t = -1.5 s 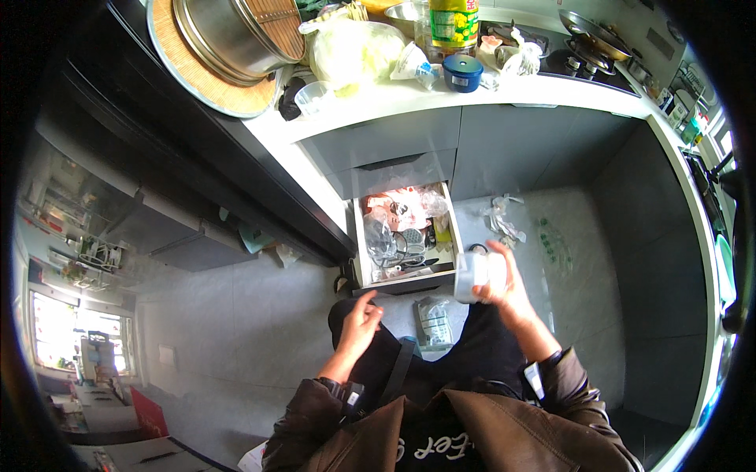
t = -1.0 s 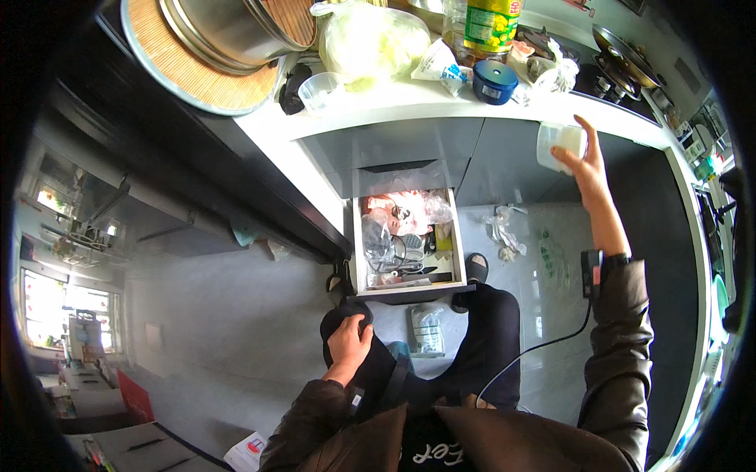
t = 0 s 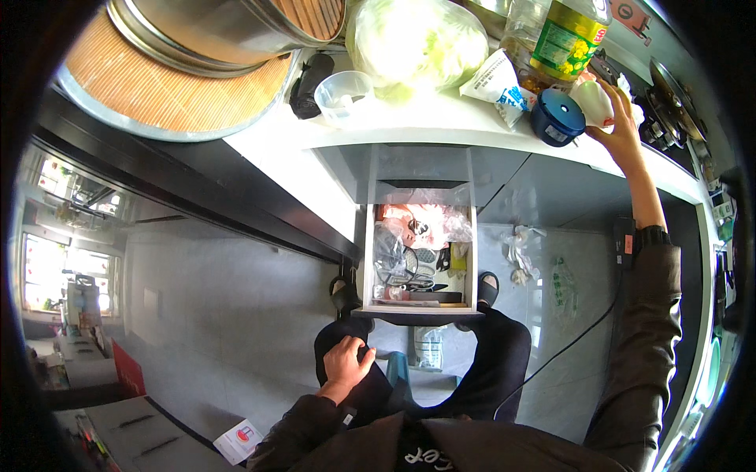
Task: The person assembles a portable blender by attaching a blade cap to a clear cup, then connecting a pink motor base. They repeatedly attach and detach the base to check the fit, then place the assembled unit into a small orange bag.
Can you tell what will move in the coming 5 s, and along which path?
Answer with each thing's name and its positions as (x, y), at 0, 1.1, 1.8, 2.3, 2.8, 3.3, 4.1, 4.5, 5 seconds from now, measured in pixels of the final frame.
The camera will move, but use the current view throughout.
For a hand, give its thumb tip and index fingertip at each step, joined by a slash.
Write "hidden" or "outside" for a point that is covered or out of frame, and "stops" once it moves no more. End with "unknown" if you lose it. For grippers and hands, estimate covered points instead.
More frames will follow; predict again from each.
clear bag of dark parts: (389, 251) (389, 251) (389, 251) (389, 251) (388, 253) (422, 269) (387, 247) stops
right hand: (589, 125)/(600, 81) (410, 264)/(408, 246) (417, 238)/(431, 219) (414, 266)/(422, 257) (393, 273)/(400, 266) (433, 294)/(432, 288) (403, 261)/(405, 256) (442, 306)/(443, 299) (440, 308)/(440, 303)

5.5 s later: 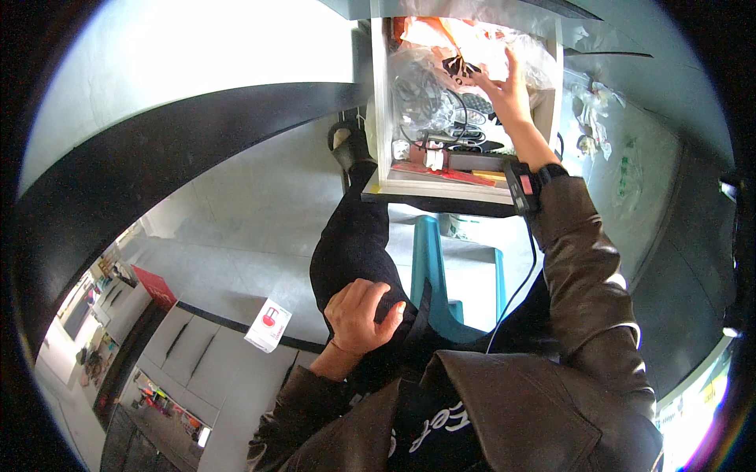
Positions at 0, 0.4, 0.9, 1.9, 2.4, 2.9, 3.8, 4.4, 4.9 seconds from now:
crumpled clear plastic bag: (533, 65) (525, 68) (502, 118) (544, 277) stops
pale orange bag with butterfly print: (456, 54) (456, 54) (456, 54) (459, 52) (455, 93) (478, 67) (475, 384) (480, 471) outside
left hand: (399, 302)/(386, 288) (400, 300)/(386, 288) (398, 301)/(386, 288) (401, 301)/(386, 290) (398, 297)/(386, 287) (398, 291)/(384, 287) (445, 363)/(434, 309) outside outside
right hand: (472, 77)/(504, 51) (468, 73)/(472, 63) (504, 135)/(511, 123) (467, 57)/(474, 41) (451, 128)/(452, 118) (478, 101)/(490, 105) (482, 401)/(485, 404) (510, 439)/(502, 446) outside

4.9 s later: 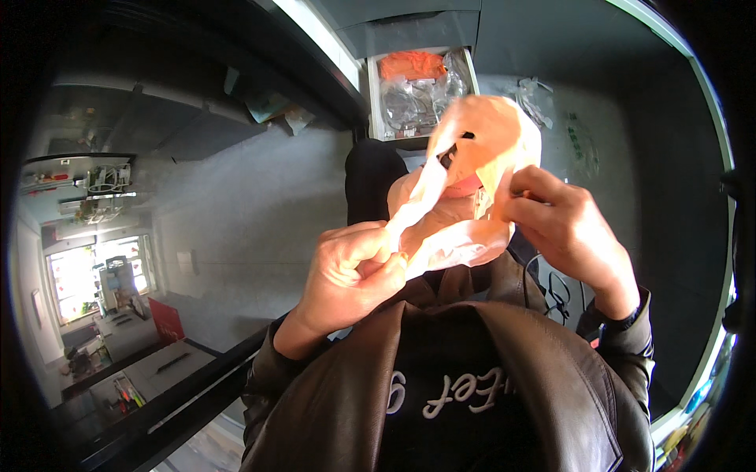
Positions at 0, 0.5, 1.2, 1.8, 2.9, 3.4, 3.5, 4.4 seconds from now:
pale orange bag with butterfly print: (467, 183) (466, 211) (456, 210) (462, 210) (478, 150) (461, 198) (458, 198) (454, 188)
clear blender cup: hidden (455, 214) (434, 229) (448, 225) (384, 229) (364, 249) (369, 257) hidden
pink motor base with cord: (464, 185) (450, 185) (429, 185) (437, 184) (464, 150) (452, 182) hidden hidden
left hand: (401, 257)/(378, 267) (404, 262)/(419, 236) (392, 244)/(400, 169) (394, 249)/(401, 171) (406, 338)/(377, 169) (353, 323)/(374, 193) (360, 333)/(377, 198) unknown
right hand: (522, 216)/(506, 209) (545, 270)/(540, 264) (449, 192)/(417, 155) (463, 237)/(442, 194) (468, 291)/(434, 172) (470, 194)/(474, 190) (437, 194)/(430, 188) (414, 226)/(406, 215)

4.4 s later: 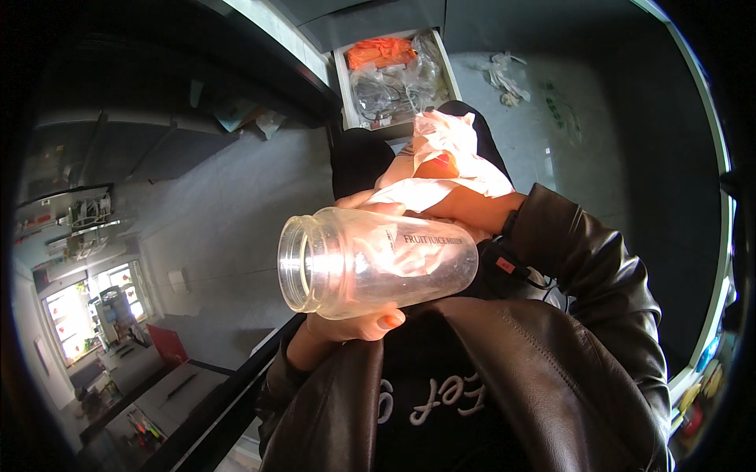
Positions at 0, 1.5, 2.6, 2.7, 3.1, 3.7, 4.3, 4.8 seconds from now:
pale orange bag with butterfly print: (439, 175) (439, 169) (425, 165) (414, 160) (403, 179) (408, 178) (397, 189) (399, 178)
clear blender cup: hidden (368, 259) (254, 209) (266, 176) (335, 149) (342, 135) (349, 156) (346, 140)
black blade cap: hidden (495, 158) (542, 80) (528, 44) (358, 80) (383, 89) (369, 104) (368, 98)
pink motor base with cord: hidden (423, 164) (403, 160) (401, 160) (358, 166) hidden hidden hidden
right hand: (404, 220)/(394, 210) (511, 154)/(481, 128) (553, 63)/(479, 43) (539, 24)/(460, 5) (358, 52)/(333, 57) (378, 62)/(361, 63) (408, 174)/(343, 64) (386, 158)/(361, 57)

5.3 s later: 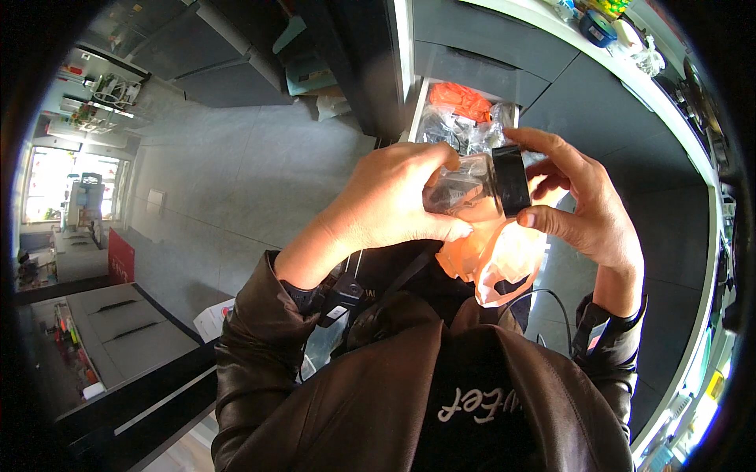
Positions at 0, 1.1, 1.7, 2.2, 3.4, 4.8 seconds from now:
pale orange bag with butterfly print: (496, 253) (518, 266) (581, 227) (581, 227) (581, 227) (527, 267)
clear blender cup: (461, 190) (423, 201) (411, 192) (417, 220) (434, 213) (456, 272)
black blade cap: (510, 181) (486, 200) (415, 135) (483, 187) (499, 201) (441, 171)
pink motor base with cord: hidden hidden (565, 233) (565, 233) hidden (521, 240)
left hand: (462, 236)/(448, 169) (454, 245)/(457, 167) (439, 206)/(421, 136) (454, 261)/(460, 173) (454, 241)/(454, 173) (352, 305)/(487, 240)
right hand: (518, 223)/(511, 133) (489, 256)/(497, 147) (522, 433)/(500, 404) (545, 298)/(564, 195) (502, 244)/(516, 165) (444, 322)/(442, 304)

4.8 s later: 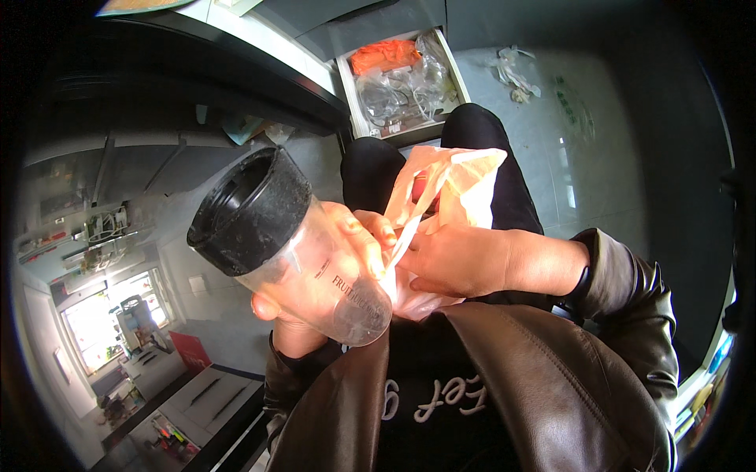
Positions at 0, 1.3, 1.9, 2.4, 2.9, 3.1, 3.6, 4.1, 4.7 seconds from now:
pale orange bag with butterfly print: (446, 212) (478, 204) (483, 202) (475, 202) (468, 191) (438, 248) (410, 295) stops
clear blender cup: (321, 277) (321, 243) (379, 204) (393, 221) (381, 239) (361, 245) (365, 243) (353, 266) (352, 275)
black blade cap: (250, 210) (274, 173) (361, 148) (401, 170) (402, 189) (396, 183) (433, 193) (400, 199) (409, 227)
pink motor base with cord: (421, 189) hidden (528, 154) (656, 187) (655, 127) (615, 100) (544, 110) (485, 133) (441, 179)
left hand: (242, 342)/(351, 224) (251, 257)/(340, 191) (360, 199)/(389, 164) (396, 227)/(407, 153) (394, 269)/(401, 164) (370, 296)/(393, 159) (395, 296)/(405, 186) (363, 283)/(416, 192) (369, 283)/(412, 247)
right hand: (433, 288)/(424, 272) (473, 236)/(454, 189) (537, 229)/(514, 140) (623, 178)/(626, 139) (642, 109)/(597, 64) (579, 108)/(508, 27) (535, 83)/(497, 49) (599, 83)/(454, 49) (494, 217)/(421, 72)

